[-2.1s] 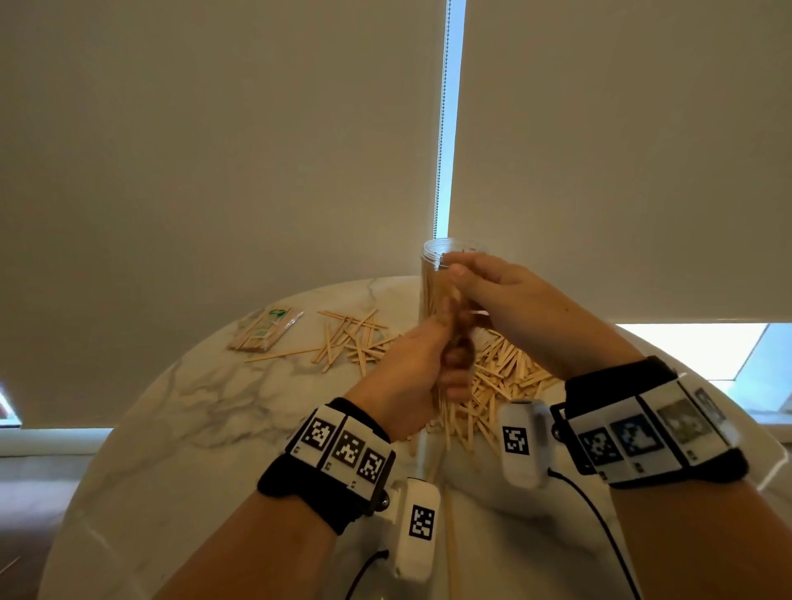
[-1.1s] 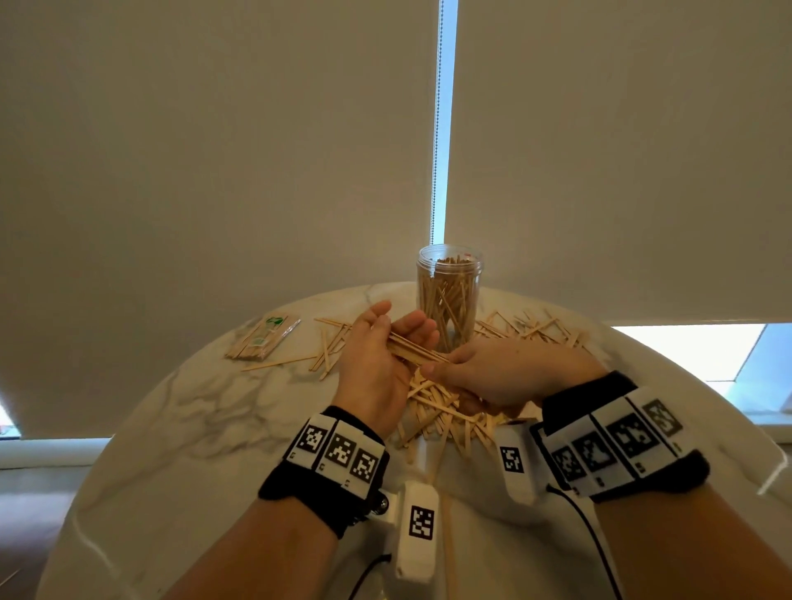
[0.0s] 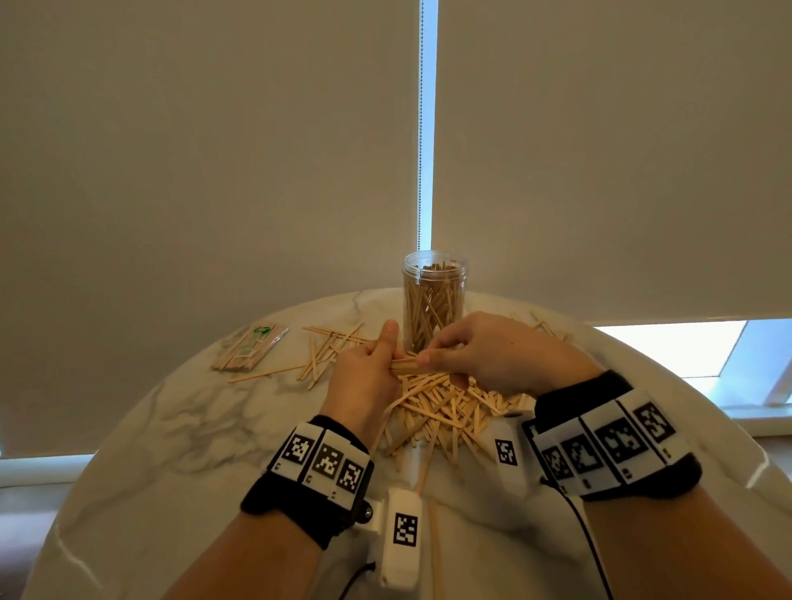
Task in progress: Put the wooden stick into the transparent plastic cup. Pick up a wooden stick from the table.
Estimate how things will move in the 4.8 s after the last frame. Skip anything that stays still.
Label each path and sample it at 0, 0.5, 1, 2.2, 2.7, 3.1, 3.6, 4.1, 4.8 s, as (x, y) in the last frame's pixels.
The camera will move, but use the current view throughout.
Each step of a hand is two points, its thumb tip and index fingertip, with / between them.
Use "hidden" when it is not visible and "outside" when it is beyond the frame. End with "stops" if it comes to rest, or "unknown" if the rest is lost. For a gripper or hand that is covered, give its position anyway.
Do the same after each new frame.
small bundle of wooden sticks: (407, 365) (476, 260) (438, 275) hidden hidden hidden hidden hidden hidden
left hand: (391, 321)/(407, 357) (416, 304)/(393, 288) (450, 303)/(406, 261) (356, 485)/(327, 469) (374, 413)/(386, 448) (311, 375)/(298, 366) (349, 353)/(314, 360) (379, 414)/(361, 407) (396, 456)/(377, 424)
right hand: (414, 347)/(426, 369) (488, 244)/(485, 265) (428, 257)/(449, 254) outside/(455, 586) (413, 457)/(413, 483) unknown

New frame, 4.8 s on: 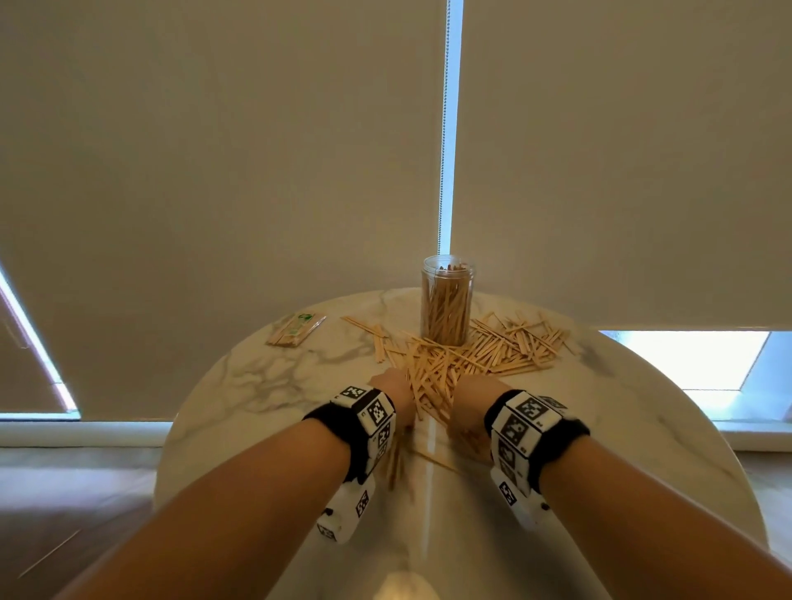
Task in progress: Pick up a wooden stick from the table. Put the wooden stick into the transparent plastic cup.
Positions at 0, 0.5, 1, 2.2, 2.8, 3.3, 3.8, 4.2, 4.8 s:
small bundle of wooden sticks: hidden hidden (445, 362) (392, 332) (415, 332) (438, 353) (404, 324) (419, 349) (422, 353)
left hand: (410, 408)/(396, 386) (389, 380)/(387, 386) (413, 322)/(405, 363) (399, 314)/(406, 325) (434, 327)/(426, 359) (468, 349)/(448, 376) (409, 313)/(421, 318) (396, 281)/(388, 297) (417, 333)/(415, 353)
right hand: (453, 426)/(465, 412) (478, 429)/(485, 435) (438, 379)/(435, 388) (403, 396)/(418, 414) (460, 265)/(455, 270) (427, 294)/(420, 319) (413, 389)/(407, 379) (428, 374)/(434, 393) (428, 349)/(453, 375)

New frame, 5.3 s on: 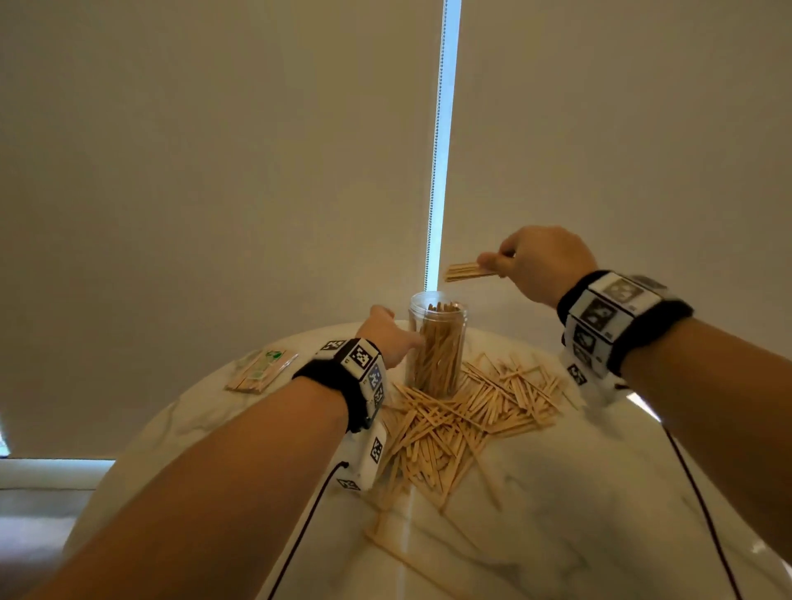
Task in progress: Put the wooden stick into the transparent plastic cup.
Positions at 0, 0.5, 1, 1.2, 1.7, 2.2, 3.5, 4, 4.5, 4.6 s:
small bundle of wooden sticks: (476, 270) (437, 318) (434, 321) (438, 322) hidden hidden hidden hidden hidden hidden
single wooden stick: (417, 569) (417, 569) (417, 569) (417, 569) (417, 569) hidden (495, 525) (480, 471) (450, 452) (447, 448)
left hand: (426, 340)/(393, 317) (442, 341)/(414, 293) (441, 342)/(413, 294) (439, 341)/(410, 291) (409, 442)/(378, 433) (386, 516)/(364, 495) (395, 496)/(380, 480) (344, 461)/(348, 433) (348, 440)/(348, 430) (358, 409)/(356, 406)
right hand: (477, 252)/(504, 277) (429, 310)/(433, 310) (430, 311)/(424, 309) (424, 301)/(423, 305) (425, 434)/(466, 443) (454, 542)/(475, 552) (491, 527)/(498, 538) (482, 475)/(480, 474) (450, 457)/(457, 461) (447, 450)/(454, 456)

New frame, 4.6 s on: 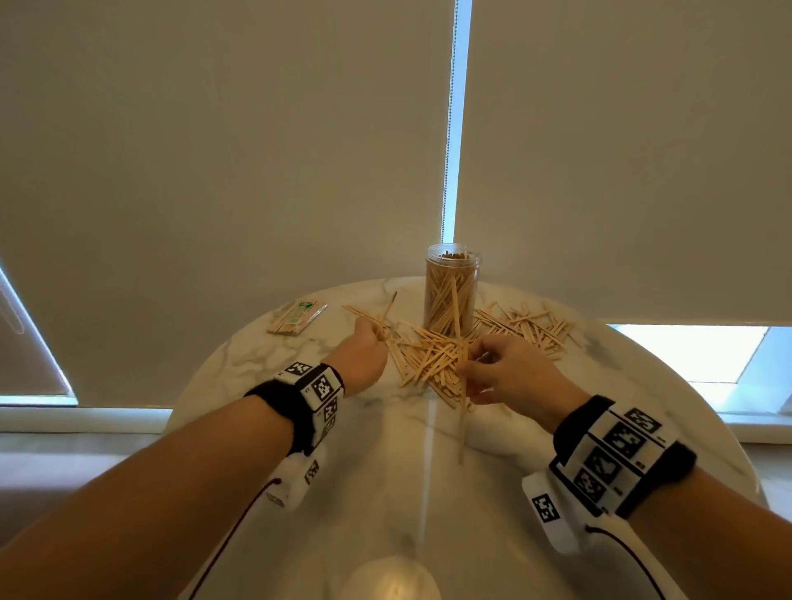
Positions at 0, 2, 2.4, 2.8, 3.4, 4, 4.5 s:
thick bundle of wooden sticks: hidden (437, 380) (442, 391) (421, 366) (404, 342) (400, 343) (419, 335)
left hand: (384, 338)/(382, 337) (413, 346)/(408, 355) (416, 338)/(407, 372) (451, 340)/(441, 370) (427, 334)/(424, 341) (420, 306)/(429, 331) (439, 321)/(434, 347)
right hand: (460, 365)/(466, 371) (427, 372)/(434, 367) (438, 390)/(438, 398) (416, 385)/(413, 383) (451, 312)/(441, 278) (433, 330)/(434, 356) (475, 313)/(466, 265)

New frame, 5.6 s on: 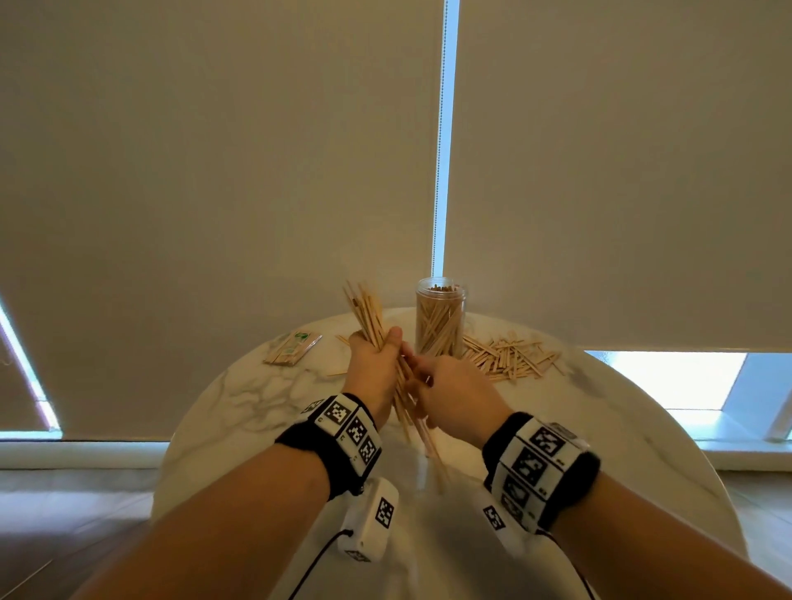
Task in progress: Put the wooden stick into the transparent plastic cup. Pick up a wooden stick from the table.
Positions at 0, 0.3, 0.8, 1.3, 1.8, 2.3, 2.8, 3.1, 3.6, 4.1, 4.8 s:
thick bundle of wooden sticks: (389, 359) (368, 343) (391, 339) (423, 364) (424, 382) (421, 396) (426, 370) (431, 369) (470, 256) (442, 288) (437, 298)
left hand: (392, 328)/(389, 334) (376, 314)/(378, 322) (406, 315)/(408, 336) (448, 379)/(429, 393) (458, 421)/(436, 376) (446, 375)/(431, 340) (415, 319)/(434, 353) (430, 336)/(419, 354) (408, 315)/(399, 302) (451, 318)/(420, 282) (451, 320)/(420, 283)
right hand: (410, 378)/(411, 396) (408, 438)/(411, 426) (399, 412)/(402, 436) (433, 301)/(423, 331) (426, 375)/(439, 383) (453, 370)/(467, 382) (460, 346)/(469, 386) (441, 336)/(457, 386) (491, 225)/(508, 249) (431, 263)/(458, 267) (436, 288)/(431, 288)

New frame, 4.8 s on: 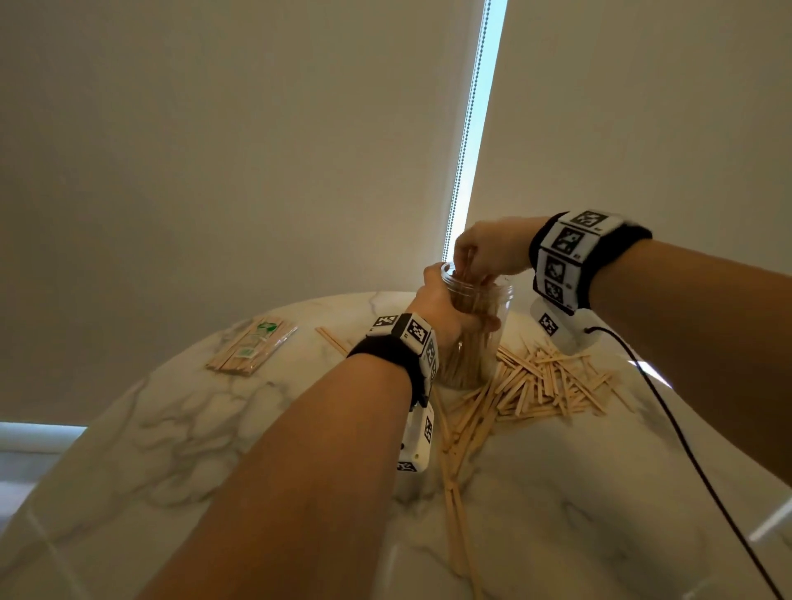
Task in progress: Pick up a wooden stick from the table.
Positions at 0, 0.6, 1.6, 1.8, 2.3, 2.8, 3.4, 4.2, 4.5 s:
thin bunch of wooden sticks: hidden hidden hidden hidden (462, 523) (397, 571) (340, 525) hidden hidden
single wooden stick: outside outside outside outside outside outside (433, 515) hidden hidden
left hand: (492, 328)/(444, 266) (486, 348)/(420, 301) (379, 525)/(362, 507) (404, 487)/(401, 512) (473, 479)/(503, 493) (445, 425)/(463, 480) (389, 430)/(389, 481) (379, 337)/(347, 338) (373, 364)/(361, 358)
right hand: (470, 276)/(460, 276) (474, 306)/(495, 335) outside outside (474, 544)/(474, 544) (492, 448)/(476, 465) (430, 528)/(450, 564) (387, 401)/(419, 392) (424, 404)/(432, 407)

